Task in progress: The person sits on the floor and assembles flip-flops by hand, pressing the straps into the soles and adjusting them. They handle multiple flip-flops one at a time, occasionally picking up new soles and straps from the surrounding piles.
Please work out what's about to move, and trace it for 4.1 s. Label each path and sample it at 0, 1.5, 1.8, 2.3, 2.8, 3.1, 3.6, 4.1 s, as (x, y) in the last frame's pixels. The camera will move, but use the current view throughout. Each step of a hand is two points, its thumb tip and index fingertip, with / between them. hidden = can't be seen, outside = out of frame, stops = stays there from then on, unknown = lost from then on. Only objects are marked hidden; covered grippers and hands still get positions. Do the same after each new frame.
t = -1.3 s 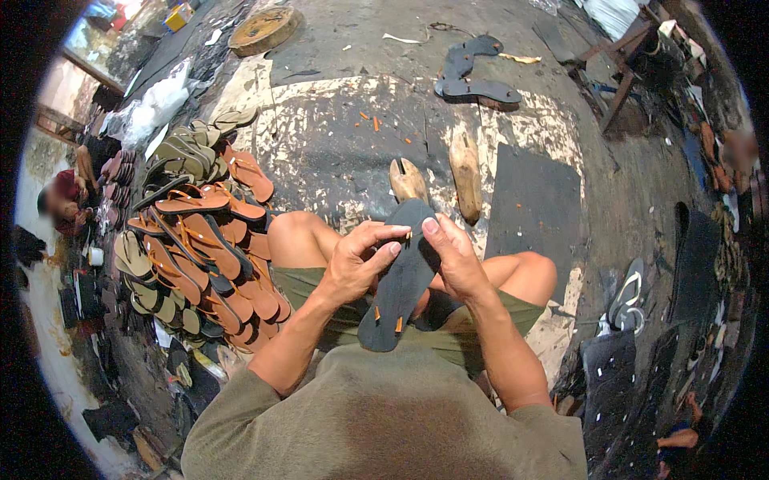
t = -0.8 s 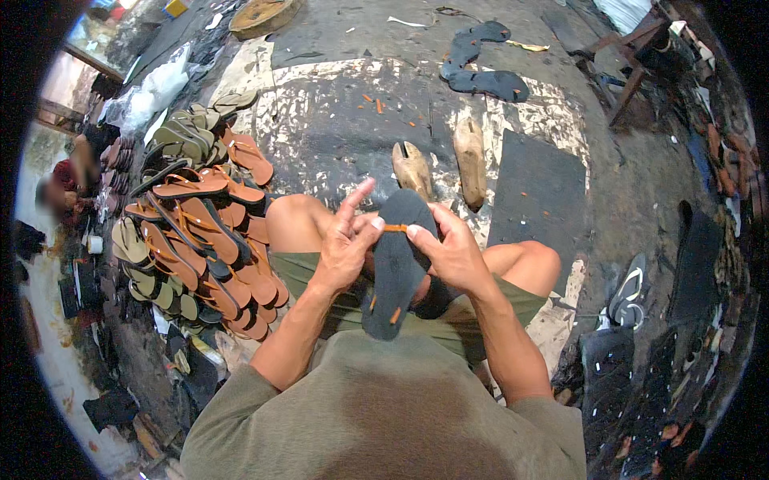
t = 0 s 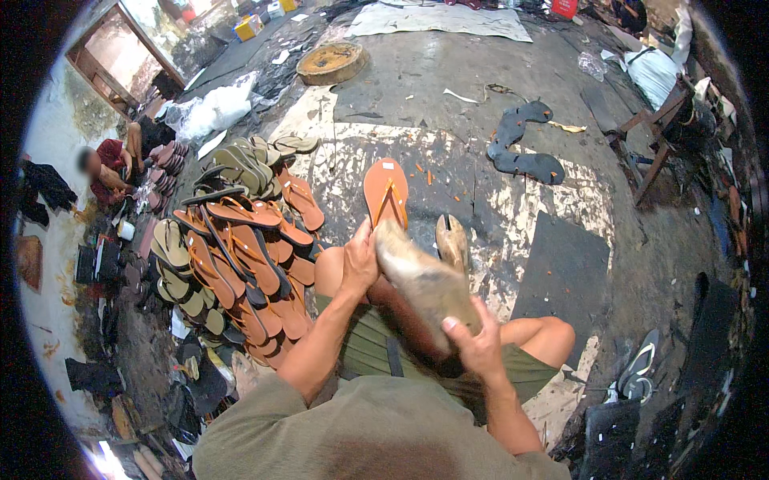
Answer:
brown flip-flop with orange straps: (386, 204) (416, 331) (399, 332) (426, 278) (436, 256) (425, 242) (342, 205) (403, 261)
wooden shoe last: (427, 286) (405, 337) (389, 340) (408, 294) (409, 289) (404, 285) (416, 261) (486, 260)
left hand: (377, 230)/(377, 217) (385, 346)/(376, 303) (361, 363)/(368, 315) (375, 290)/(397, 246) (429, 321)/(403, 259) (425, 306)/(401, 250) (308, 204)/(357, 181) (359, 231)/(419, 230)
right hand: (450, 314)/(462, 287) (440, 342)/(422, 358) (439, 362)/(420, 385) (449, 340)/(407, 312) (439, 308)/(452, 276) (437, 305)/(448, 274) (437, 315)/(459, 275) (460, 242)/(477, 200)

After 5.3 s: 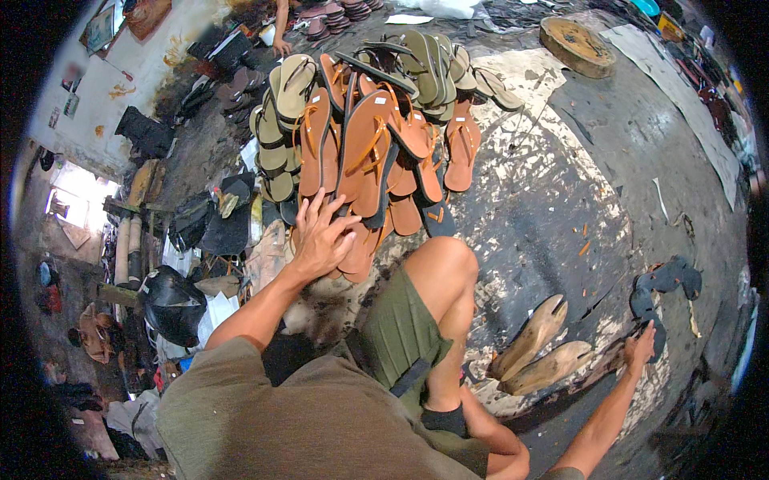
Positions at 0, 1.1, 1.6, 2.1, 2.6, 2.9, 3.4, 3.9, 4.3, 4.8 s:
brown flip-flop with orange straps: (649, 326) (554, 324) (451, 435) (460, 443) (452, 428) (514, 386) (510, 307) (544, 322) (503, 343) (519, 398)
wooden shoe last: (530, 337) (530, 337) (530, 337) (530, 337) (530, 337) (530, 337) (530, 348) (496, 349) (499, 357) (503, 348)
left hand: (351, 238)/(355, 219) (543, 288)/(549, 234) (453, 383)/(459, 369) (465, 374)/(490, 337) (461, 374)/(488, 333) (460, 389)/(501, 342) (482, 289)/(493, 260) (475, 318)/(495, 298) (512, 208)/(568, 223) (506, 378)/(507, 287)
right hand: (628, 333)/(652, 321) (495, 363)/(511, 349) (464, 377)/(479, 358) (462, 384)/(470, 384) (468, 386)/(488, 382) (508, 348)/(525, 343) (523, 358)/(529, 349) (456, 384)/(501, 366) (445, 406)/(499, 401) (446, 399)/(495, 378)

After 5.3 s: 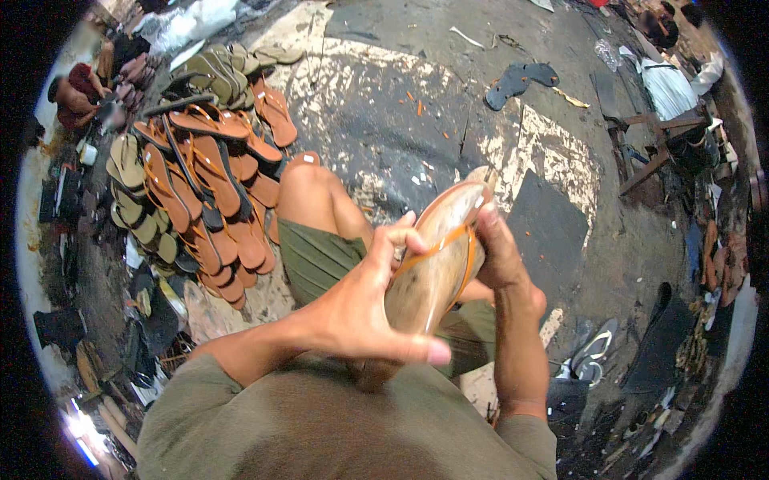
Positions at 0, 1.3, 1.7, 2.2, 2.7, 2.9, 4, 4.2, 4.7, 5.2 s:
brown flip-flop with orange straps: (435, 246) (428, 186) (420, 175) (422, 168) (350, 148) (271, 162) hidden hidden hidden hidden
brown flip-flop with orange straps: (506, 88) (506, 88) (506, 88) (506, 88) (506, 88) (506, 88) (541, 79) (566, 82) (533, 146) (440, 233)
brown flip-flop with orange straps: (541, 74) (541, 74) (541, 74) (541, 74) (541, 74) (541, 74) (541, 74) (549, 93) (530, 123) (504, 160)
wooden shoe last: (430, 270) (385, 209) (379, 201) (372, 194) (366, 187) (393, 199) (439, 184) (439, 184) (439, 184) hidden
left hand: (436, 350)/(421, 244) (348, 192)/(403, 130) (405, 224)/(404, 183) (405, 225)/(387, 160) (305, 149)/(378, 133) (238, 158)/(259, 148) (507, 89)/(507, 89) (537, 88)/(537, 83) (494, 147)/(488, 151) (427, 185)/(435, 168)
right hand: (493, 202)/(451, 199) (434, 259)/(372, 245) (415, 251)/(441, 198) (413, 227)/(434, 192) (359, 251)/(398, 198) (407, 242)/(420, 211) (513, 183)/(523, 176) (517, 185)/(525, 178) (529, 172)/(533, 172) (455, 184)/(456, 166)

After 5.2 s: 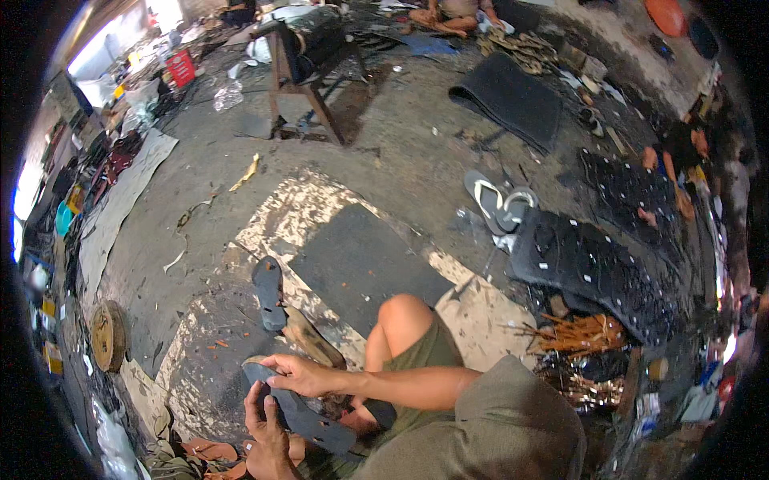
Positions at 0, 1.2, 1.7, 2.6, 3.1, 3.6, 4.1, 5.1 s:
brown flip-flop with orange straps: (300, 410) (251, 447) (193, 453) (224, 460) (282, 464) (253, 454) (291, 455) (198, 461)
wooden shoe last: hidden (275, 373) (278, 442) (256, 449) outside (287, 451) (332, 440) (241, 461)
left hand: (268, 398)/(258, 383) (286, 438)/(269, 425) (240, 455)/(229, 443) (255, 449)/(226, 443) outside/(268, 460) (352, 470)/(226, 452) (309, 462)/(333, 448) outside/(183, 441)
right hand: (268, 378)/(258, 365) (283, 364)/(277, 338) (317, 441)/(301, 418) (315, 470)/(275, 436) (338, 443)/(361, 459) (254, 388)/(258, 404) (272, 371)/(263, 390) (287, 434)/(283, 479)

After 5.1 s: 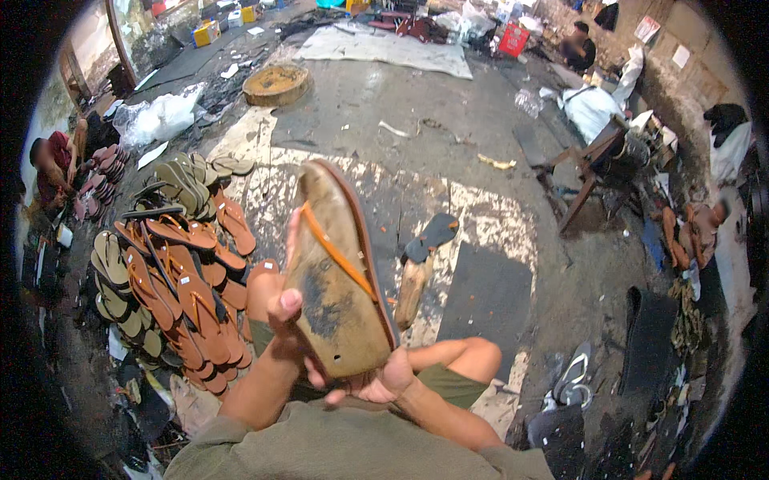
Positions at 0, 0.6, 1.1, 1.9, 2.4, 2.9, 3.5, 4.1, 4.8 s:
brown flip-flop with orange straps: (361, 252) (412, 254) (388, 236) (268, 230) (281, 270) (170, 307) stops
brown flip-flop with orange straps: (431, 236) (431, 236) (431, 236) (431, 236) (431, 236) (440, 233) (340, 301) (347, 341) (347, 344)
wooden shoe last: (333, 286) (376, 271) (367, 276) (357, 282) (370, 277) stops
left hand: (295, 294)/(311, 212) (357, 307)/(354, 253) (366, 292)/(357, 248) (233, 215)/(279, 201) (246, 247)/(282, 239) (140, 292)/(129, 284) (339, 289)/(340, 258) (343, 333)/(351, 320) (346, 335)/(347, 321)
right hand: (382, 319)/(315, 330) (403, 316)/(381, 271) (394, 315)/(402, 269) (373, 317)/(380, 293) (379, 260)/(381, 246) (414, 243)/(451, 238) (352, 309)/(380, 275) (368, 325)/(369, 331) (368, 333)/(380, 330)

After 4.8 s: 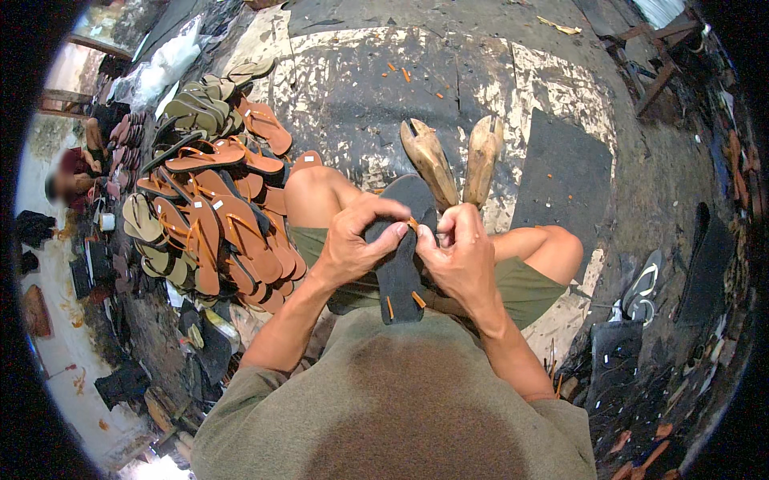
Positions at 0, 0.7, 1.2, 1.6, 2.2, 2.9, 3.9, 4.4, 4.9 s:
brown flip-flop with orange straps: (401, 250) (399, 174) (342, 156) (326, 119) (289, 133) (391, 141) (414, 200) (415, 142) (413, 125)
wooden shoe last: (429, 160) (429, 160) (427, 165) (378, 180) (355, 167) (404, 172) (414, 237) (376, 177) hidden
left hand: (401, 232)/(400, 213) (417, 233)/(384, 171) (336, 178)/(338, 164) (347, 189)/(325, 148) (237, 85)/(273, 40) (435, 223)/(379, 153) (363, 229)/(350, 197) (305, 200)/(368, 85) (406, 190)/(383, 131)
right hand: (428, 225)/(443, 220) (417, 157)/(414, 153) (440, 203)/(437, 180) (392, 241)/(409, 197) (381, 251)/(415, 196) (434, 160)/(432, 117) (436, 141)/(406, 173) (460, 210)/(361, 215) (445, 200)/(431, 156)

